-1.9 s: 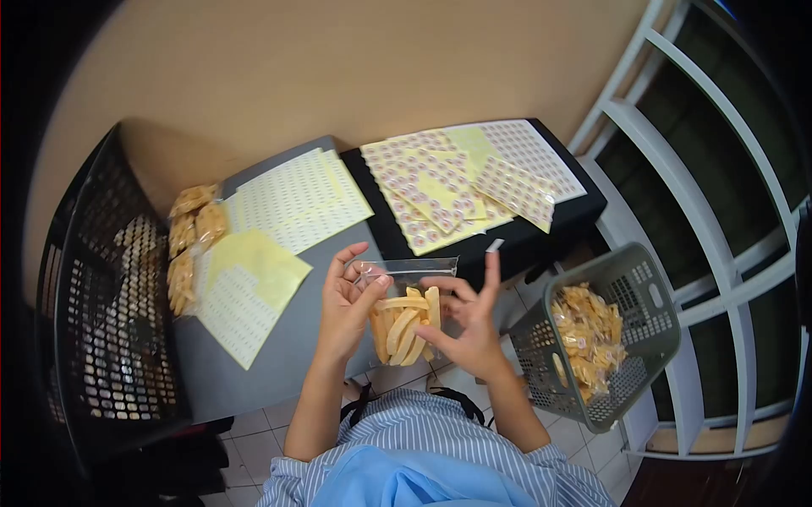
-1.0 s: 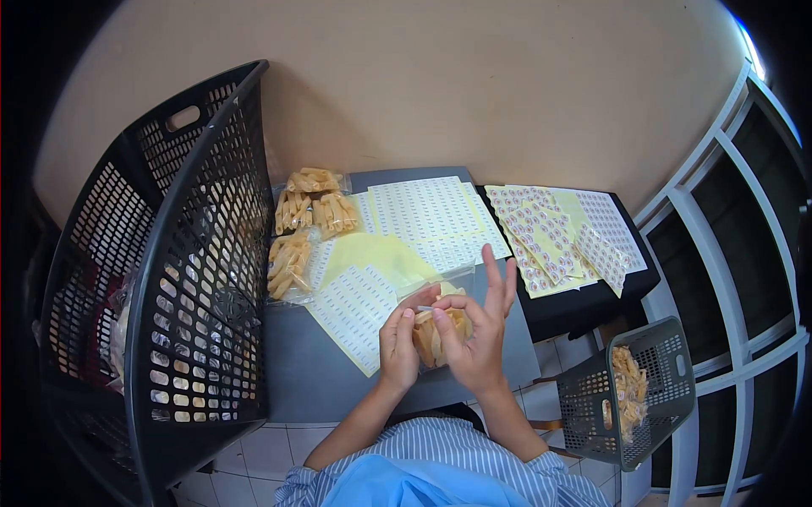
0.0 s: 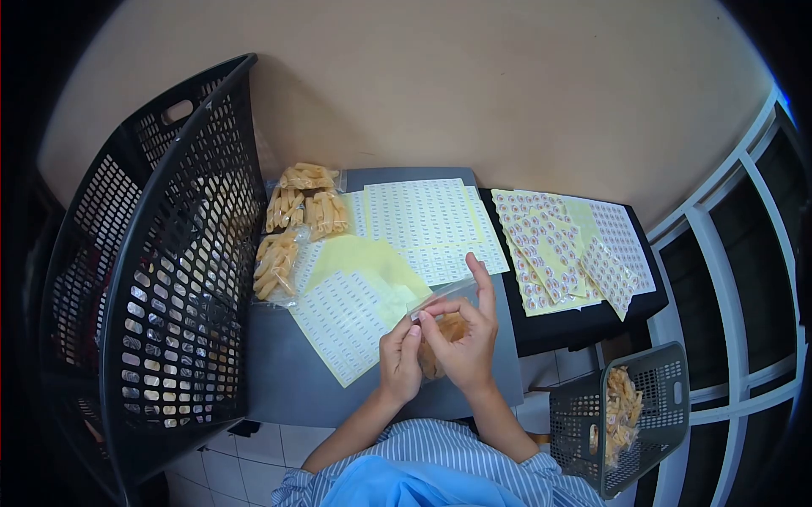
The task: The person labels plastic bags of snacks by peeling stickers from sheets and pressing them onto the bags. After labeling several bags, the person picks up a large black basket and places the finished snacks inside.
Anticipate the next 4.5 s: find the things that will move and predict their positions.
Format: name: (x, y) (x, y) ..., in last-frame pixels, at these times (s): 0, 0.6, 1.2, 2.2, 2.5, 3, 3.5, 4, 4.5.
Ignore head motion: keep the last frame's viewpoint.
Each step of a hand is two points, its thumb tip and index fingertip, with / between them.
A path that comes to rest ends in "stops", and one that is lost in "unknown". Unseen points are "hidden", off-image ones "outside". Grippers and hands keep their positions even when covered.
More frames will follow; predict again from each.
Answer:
clear bag of snack sticks: (441, 336) (437, 362) (438, 354) (438, 353) (439, 355) (439, 355) (439, 353) (439, 344) (433, 365)
round logo sticker: hidden hidden hidden hidden hidden hidden (549, 285) (476, 327) (438, 357)
left hand: (413, 323)/(431, 302) (425, 324)/(437, 324) (413, 319)/(427, 322) (413, 319)/(426, 319) (415, 319)/(428, 320) (417, 320)/(430, 320) (417, 320)/(431, 318) (421, 322)/(425, 302) (423, 325)/(430, 308)
right hand: (422, 318)/(432, 315) (441, 326)/(455, 299) (562, 278)/(571, 268) (550, 286)/(554, 284) (552, 282)/(555, 282) (549, 278)/(554, 282) (552, 281)/(551, 284) (488, 325)/(488, 323) (438, 353)/(444, 342)

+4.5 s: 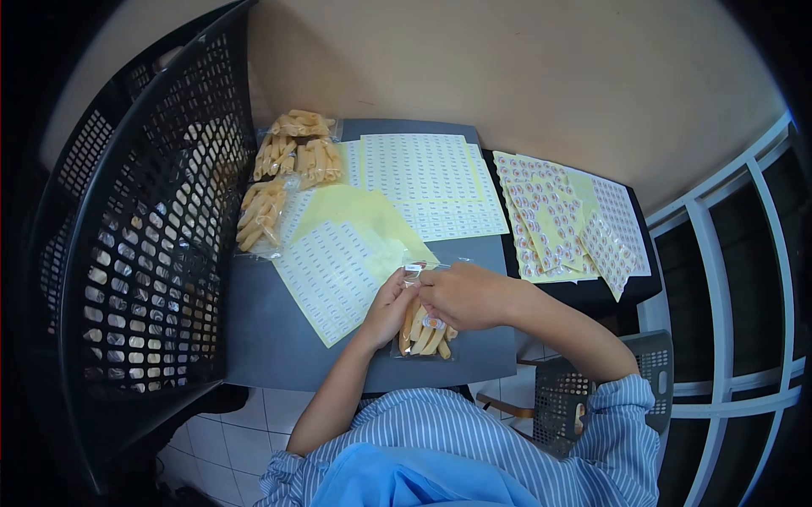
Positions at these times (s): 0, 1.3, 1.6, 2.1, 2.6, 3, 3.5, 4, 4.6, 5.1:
clear bag of snack sticks: (425, 327) (425, 303) (424, 303) (467, 310) hidden hidden hidden hidden hidden hidden
clear bag of snack sticks: (264, 215) (264, 215) (264, 215) (264, 215) (264, 215) (273, 204) (389, 283) (400, 295) (403, 305) (395, 324)
round logo sticker: (431, 318) (428, 307) (428, 306) (465, 324) hidden hidden hidden hidden hidden hidden
left hand: (417, 282)/(425, 265) (426, 299)/(413, 257) (425, 298)/(408, 254) (438, 330)/(404, 255) (279, 254)/(248, 225) (271, 231)/(263, 198) (376, 323)/(388, 316) (401, 288)/(384, 261) (401, 290)/(383, 263) (352, 303)/(342, 254)
right hand: (432, 314)/(439, 303) (431, 313)/(476, 258) (431, 309)/(472, 258) (469, 322)/(511, 272) (619, 425)/(625, 434) (622, 326)/(638, 327) (403, 301)/(391, 260) (421, 276)/(425, 250) (428, 282)/(427, 275) (431, 299)/(422, 290)

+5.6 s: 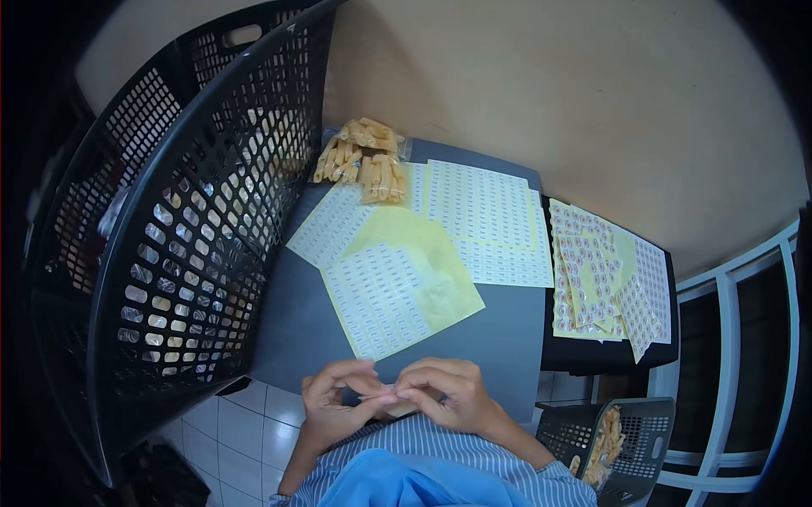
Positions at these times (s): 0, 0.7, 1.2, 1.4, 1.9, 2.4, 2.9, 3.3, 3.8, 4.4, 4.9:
clear bag of snack sticks: (396, 403) (385, 355) (391, 354) (391, 354) (392, 353) (412, 330) (428, 337) (428, 334) (448, 353) (462, 363) (467, 355)
small white label: hidden hidden hidden hidden hidden hidden (404, 324) (401, 326) (414, 332) (438, 334) (452, 326)
left hand: (393, 396)/(369, 356) (350, 304)/(360, 311) (358, 305)/(366, 310) (358, 304)/(367, 309) (357, 304)/(365, 307) (364, 306)/(376, 307) (383, 314)/(392, 315) (385, 316)/(393, 314) (426, 333)/(412, 320) (438, 330)/(438, 319) (449, 328)/(453, 308)
right hand: (402, 391)/(403, 386) (398, 268)/(409, 249) (397, 262)/(410, 241) (398, 258)/(408, 241) (401, 255)/(405, 247) (443, 285)/(445, 280) (417, 326)/(418, 322) (414, 328)/(417, 323) (440, 330)/(462, 327) (514, 317)/(521, 312) (543, 258)/(554, 248)

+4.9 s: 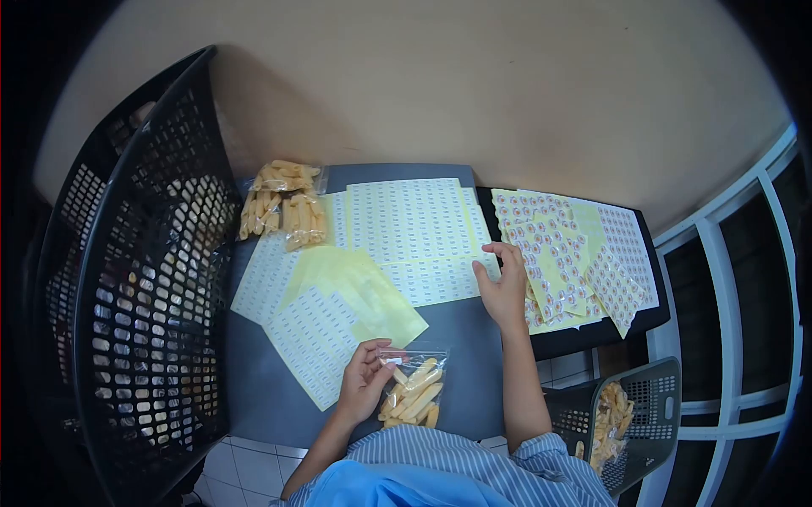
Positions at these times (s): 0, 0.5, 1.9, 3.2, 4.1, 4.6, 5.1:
clear bag of snack sticks: (412, 388) (416, 393) (419, 440) hidden (437, 404) (442, 393) (423, 362)
yellow sheet of round stickers: (552, 266) (550, 267) (359, 356) (336, 381) (543, 259) (547, 272) (542, 287)
small white label: (392, 361) (391, 361) hidden hidden (411, 365) (440, 353) (408, 318)
round logo sticker: hidden hidden hidden (381, 374) hidden hidden (436, 375)
left hand: (389, 364)/(390, 342) (389, 366)/(386, 339) (336, 298)/(399, 267) (309, 319)/(373, 281) (425, 406)/(383, 362) (432, 415)/(418, 366) (420, 384)/(412, 340)
right hand: (481, 266)/(491, 253) (552, 323)/(565, 320) (438, 425)/(433, 426) (404, 388)/(394, 386) (565, 299)/(606, 298) (569, 298)/(598, 286) (447, 374)/(451, 367)

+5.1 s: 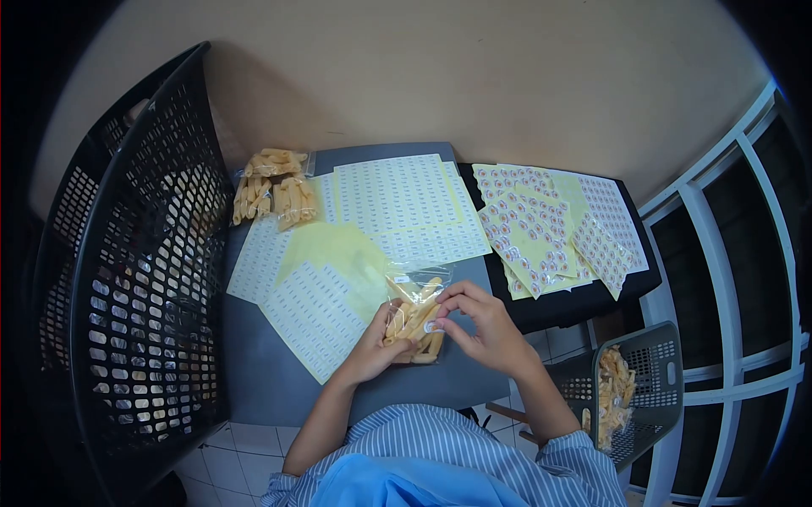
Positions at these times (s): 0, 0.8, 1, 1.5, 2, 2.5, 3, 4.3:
clear bag of snack sticks: (417, 317) (410, 319) (410, 317) (419, 321) (430, 330) (629, 348) hidden hidden
clear bag of snack sticks: (296, 202) (296, 202) (296, 202) (296, 202) (296, 202) (296, 202) (296, 202) (287, 304)
round logo sticker: (431, 326) (412, 318) (411, 320) (417, 328) (427, 338) hidden hidden hidden
left hand: (417, 343)/(405, 302) (413, 342)/(406, 303) (410, 337)/(404, 299) (421, 336)/(411, 301) (423, 333)/(421, 308) (296, 267)/(268, 247) (277, 291)/(233, 267) (231, 379)/(227, 338)
right hand: (442, 323)/(446, 316) (423, 316)/(428, 310) (419, 319)/(427, 311) (418, 320)/(445, 273) (431, 335)/(459, 277) (634, 356)/(649, 363) (621, 391)/(618, 405) (302, 316)/(305, 268)

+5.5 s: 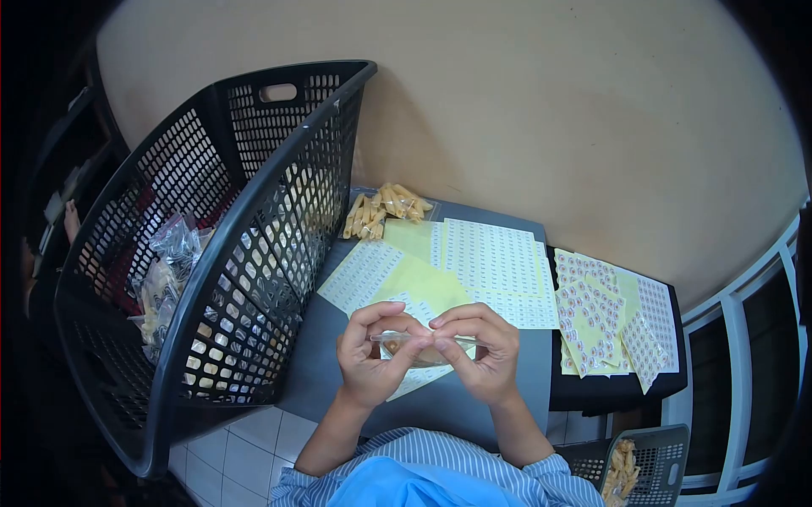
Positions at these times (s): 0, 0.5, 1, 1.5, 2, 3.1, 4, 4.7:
clear bag of snack sticks: (421, 349) (436, 375) (390, 338) (381, 307) (387, 306) (429, 305) (463, 357) (467, 381)
small white label: hidden hidden hidden hidden hidden (406, 298) hidden (463, 344)
left hand: (428, 341)/(401, 306) (420, 340)/(414, 310) (379, 305)/(397, 305) (371, 279)/(390, 281) (373, 279)/(392, 282) (413, 301)/(419, 288) (446, 322)/(460, 322) (462, 344)/(464, 334)
right hand: (436, 341)/(438, 333) (447, 348)/(447, 343) (454, 336)/(462, 318) (422, 309)/(435, 290) (423, 306)/(427, 294) (417, 301)/(419, 296) (528, 335)/(541, 328) (599, 354)/(600, 351)

